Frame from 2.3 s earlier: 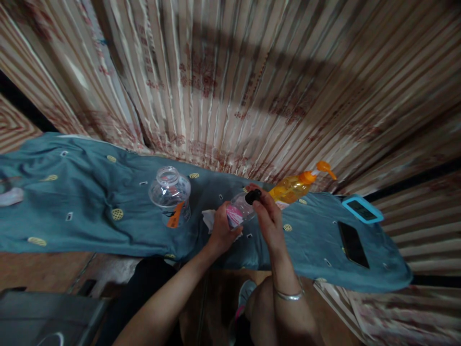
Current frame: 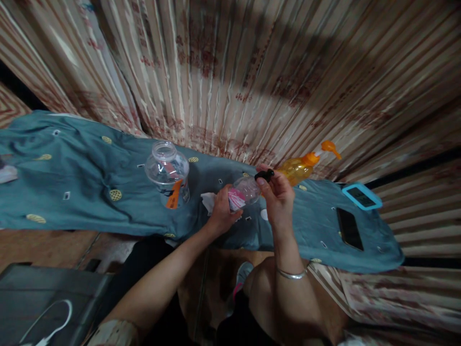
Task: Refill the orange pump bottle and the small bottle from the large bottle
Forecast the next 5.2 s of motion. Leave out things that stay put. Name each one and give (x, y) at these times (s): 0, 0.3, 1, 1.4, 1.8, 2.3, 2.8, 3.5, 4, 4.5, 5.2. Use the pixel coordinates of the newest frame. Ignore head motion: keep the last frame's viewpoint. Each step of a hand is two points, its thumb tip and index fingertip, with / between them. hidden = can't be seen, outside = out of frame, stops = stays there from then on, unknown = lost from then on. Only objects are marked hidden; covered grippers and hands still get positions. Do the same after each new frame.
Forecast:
small clear bottle with pink label: (242, 193) (242, 194) (241, 195) (241, 195) (239, 191) (234, 190) (232, 192) (234, 189) (235, 192) (235, 189) (237, 184)
black bottle cap: (264, 176) (278, 185) (265, 215) (262, 221) stops
large clear bottle with orange strap: (169, 176) (169, 176) (169, 176) (169, 176) (169, 176) (169, 176) (171, 178) (188, 180) (186, 184) (197, 193) (209, 196)
left hand: (240, 211)/(232, 186) (240, 210)/(233, 186) (239, 210)/(230, 186) (239, 210)/(229, 185) (237, 209)/(224, 181) (215, 219)/(208, 199) (189, 198)/(158, 180) (195, 203)/(178, 190) (191, 213)/(178, 197) (197, 222)/(198, 201) (202, 227)/(206, 204)
right hand: (258, 179)/(263, 172) (274, 188)/(276, 184) (260, 215)/(261, 208) (253, 214)/(259, 196) (223, 205)/(232, 192) (225, 199)/(227, 194) (225, 202)/(228, 197) (227, 200)/(230, 195) (230, 200)/(232, 195) (228, 198)/(229, 192) (223, 196)/(223, 190)

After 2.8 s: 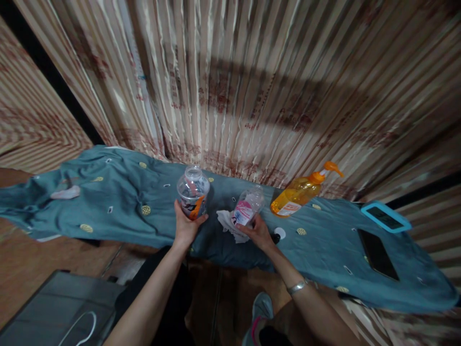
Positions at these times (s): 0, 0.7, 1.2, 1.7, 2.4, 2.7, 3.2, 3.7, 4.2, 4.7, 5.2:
small clear bottle with pink label: (247, 208) (249, 205) (250, 207) (250, 204) (251, 199) (255, 196) (256, 196) (251, 206) stops
large clear bottle with orange strap: (193, 195) (208, 197) (207, 199) (216, 208) (227, 210) (232, 210) (231, 202) (222, 201) (229, 202) (225, 207) (219, 206)
left hand: (208, 213)/(182, 196) (213, 218)/(199, 206) (211, 226)/(199, 212) (217, 233)/(216, 216) (221, 238)/(224, 218) (227, 238)/(226, 220) (214, 223)/(219, 209) (203, 220)/(214, 211) (212, 228)/(221, 210) (223, 236)/(228, 214) (225, 240)/(224, 218)
right hand: (240, 219)/(242, 214) (242, 217)/(244, 212) (244, 216)/(246, 212) (242, 214)/(244, 209) (238, 212)/(238, 207) (237, 209)/(237, 203) (236, 208)/(236, 203) (243, 215)/(244, 211) (246, 216)/(246, 209) (245, 216)/(247, 210) (242, 223)/(250, 212)

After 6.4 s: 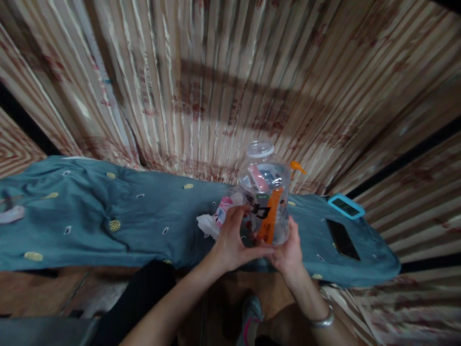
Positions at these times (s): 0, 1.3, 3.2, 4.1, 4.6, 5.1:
large clear bottle with orange strap: (265, 197) (277, 215) (293, 216) (294, 216) stops
left hand: (271, 251)/(252, 210) (235, 220)/(221, 198) stops
right hand: (285, 217)/(263, 215) (304, 228)/(292, 221) (327, 235)/(321, 219) (320, 239)/(320, 227) (321, 243)/(321, 226) (318, 240)/(320, 219)

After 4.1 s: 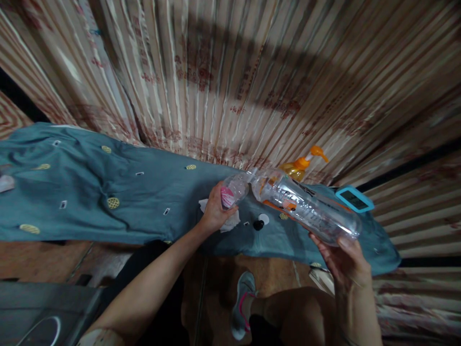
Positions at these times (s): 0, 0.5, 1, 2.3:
right hand: (334, 233)/(332, 220) (333, 237)/(332, 219) (333, 235)/(335, 213) (333, 243)/(343, 215)

